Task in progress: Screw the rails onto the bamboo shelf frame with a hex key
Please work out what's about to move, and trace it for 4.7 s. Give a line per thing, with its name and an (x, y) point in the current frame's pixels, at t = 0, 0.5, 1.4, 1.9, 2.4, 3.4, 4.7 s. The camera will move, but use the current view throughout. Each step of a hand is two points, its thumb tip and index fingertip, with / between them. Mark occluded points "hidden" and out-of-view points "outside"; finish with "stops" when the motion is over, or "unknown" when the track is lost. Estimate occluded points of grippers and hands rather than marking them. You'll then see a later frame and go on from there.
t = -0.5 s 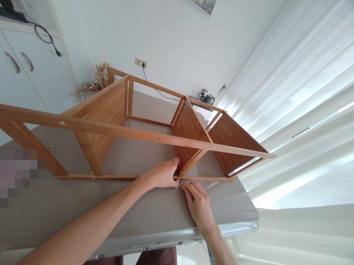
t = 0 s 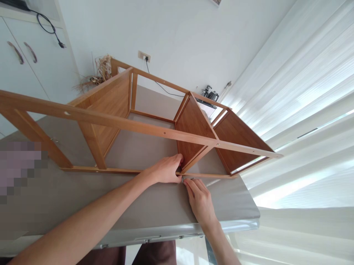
right hand: (189, 185)/(182, 184) (189, 186)/(182, 184) (189, 184)/(183, 183) (186, 182)/(183, 183) (188, 183)/(184, 186) (191, 183)/(186, 187) (194, 187)/(190, 185)

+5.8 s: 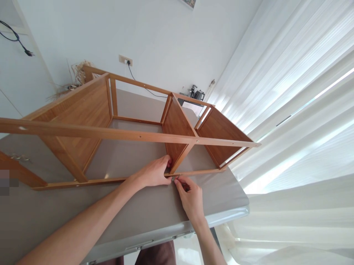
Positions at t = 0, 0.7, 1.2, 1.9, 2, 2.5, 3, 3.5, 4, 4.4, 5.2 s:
right hand: (178, 180)/(175, 181) (177, 182)/(172, 183) (175, 179)/(176, 180) (178, 180)/(179, 183) (178, 180)/(178, 183) (179, 183)/(174, 188) (178, 176)/(179, 180) (178, 181)/(176, 183) (176, 182)/(173, 186) (176, 177)/(178, 181) (176, 181)/(176, 184)

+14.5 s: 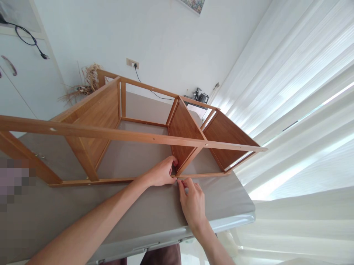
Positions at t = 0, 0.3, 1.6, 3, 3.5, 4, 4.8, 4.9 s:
right hand: (182, 181)/(182, 189) (183, 176)/(186, 185) (184, 177)/(186, 184) (186, 178)/(189, 186) (182, 180)/(184, 188) (181, 180)/(182, 190) (185, 180)/(185, 179) (186, 181)/(185, 180)

